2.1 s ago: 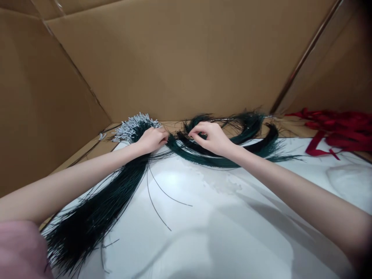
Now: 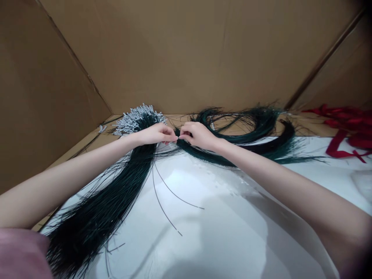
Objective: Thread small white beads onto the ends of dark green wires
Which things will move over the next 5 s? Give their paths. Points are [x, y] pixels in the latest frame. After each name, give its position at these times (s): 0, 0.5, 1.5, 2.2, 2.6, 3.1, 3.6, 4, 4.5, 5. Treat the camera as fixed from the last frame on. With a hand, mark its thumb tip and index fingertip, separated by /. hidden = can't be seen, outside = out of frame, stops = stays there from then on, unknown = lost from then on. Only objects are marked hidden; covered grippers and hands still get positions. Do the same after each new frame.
pair of thin dark green wires: hidden hidden [243, 204] outside outside outside outside outside outside outside
left hand: [178, 140]/[174, 145] [175, 139]/[169, 145] [183, 178]/[170, 186] [344, 249]/[307, 242] [318, 224]/[299, 219] [338, 242]/[304, 207] outside/[330, 234] [363, 224]/[316, 216] [366, 225]/[324, 215] [349, 244]/[306, 231]
right hand: [181, 137]/[183, 139] [184, 131]/[185, 138] [245, 161]/[229, 156] outside [347, 241]/[353, 268] outside/[349, 266] [356, 241]/[328, 262] [333, 262]/[305, 272] [311, 268]/[296, 277] [320, 252]/[318, 269]

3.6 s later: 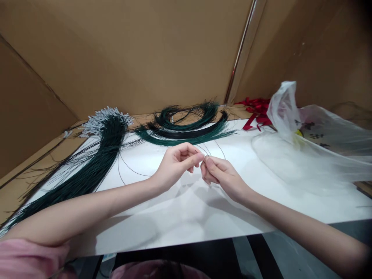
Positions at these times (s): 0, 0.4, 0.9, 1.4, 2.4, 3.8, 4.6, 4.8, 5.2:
pair of thin dark green wires: [221, 164] [218, 170] [216, 172] [219, 182] [226, 177] [236, 169] stops
left hand: [208, 158]/[200, 159] [199, 145]/[192, 151] [200, 146]/[196, 150] [201, 159]/[193, 162] [197, 165]/[191, 167] [186, 160]/[188, 165] [195, 175]/[189, 167] stops
right hand: [205, 157]/[206, 176] [201, 171]/[201, 188] [198, 181]/[200, 194] [195, 168]/[200, 180] [188, 176]/[196, 176] [197, 175]/[200, 180] [198, 177]/[202, 183] stops

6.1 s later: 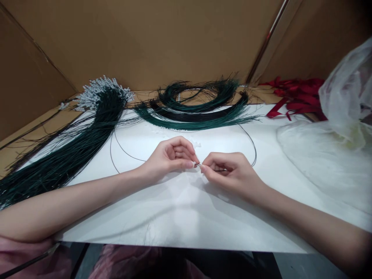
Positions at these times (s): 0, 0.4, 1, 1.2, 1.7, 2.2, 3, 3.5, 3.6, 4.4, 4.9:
left hand: [198, 167]/[191, 155] [197, 167]/[192, 154] [199, 168]/[193, 155] [199, 169]/[193, 156] [198, 171]/[193, 157] [199, 171]/[193, 158] [200, 173]/[194, 159] [199, 173]/[194, 158] [198, 174]/[194, 158] [200, 174]/[195, 160] [200, 173]/[195, 161]

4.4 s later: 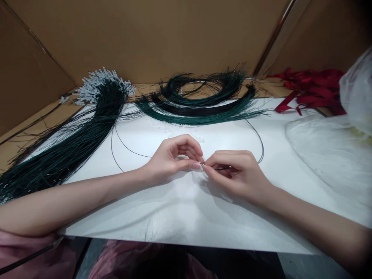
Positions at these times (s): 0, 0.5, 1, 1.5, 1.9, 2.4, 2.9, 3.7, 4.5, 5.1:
small white bead: [201, 164] [201, 164] [201, 163] [202, 163] [202, 163] [202, 164] [202, 161] [209, 162] [217, 160] [216, 161]
left hand: [205, 171]/[200, 156] [205, 170]/[200, 157] [205, 172]/[201, 156] [206, 170]/[199, 156] [205, 171]/[200, 156] [206, 171]/[201, 157] [206, 169]/[202, 156] [202, 163]/[205, 157] [194, 141]/[194, 141] [195, 144]/[195, 148]

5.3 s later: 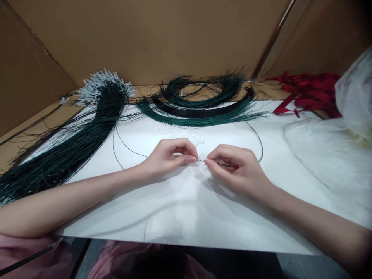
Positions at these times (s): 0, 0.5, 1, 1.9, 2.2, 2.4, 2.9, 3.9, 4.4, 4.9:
left hand: [200, 158]/[196, 159] [201, 167]/[196, 155] [200, 168]/[196, 156] [201, 168]/[197, 156] [202, 170]/[198, 158] [202, 170]/[199, 158] [202, 171]/[200, 159] [204, 172]/[201, 159] stops

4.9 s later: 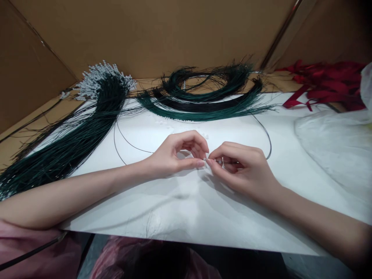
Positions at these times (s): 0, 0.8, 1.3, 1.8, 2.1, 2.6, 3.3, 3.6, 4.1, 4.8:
small white bead: [206, 160] [219, 158] [220, 159] [220, 161] [220, 160] [223, 157] stops
left hand: [210, 169]/[207, 155] [208, 163]/[207, 155] [203, 154]/[206, 151] [200, 141]/[200, 141] [201, 139]/[199, 142] [203, 156]/[202, 143] [204, 160]/[202, 146] [204, 159]/[202, 145] [204, 159]/[202, 146] [206, 162]/[203, 149]

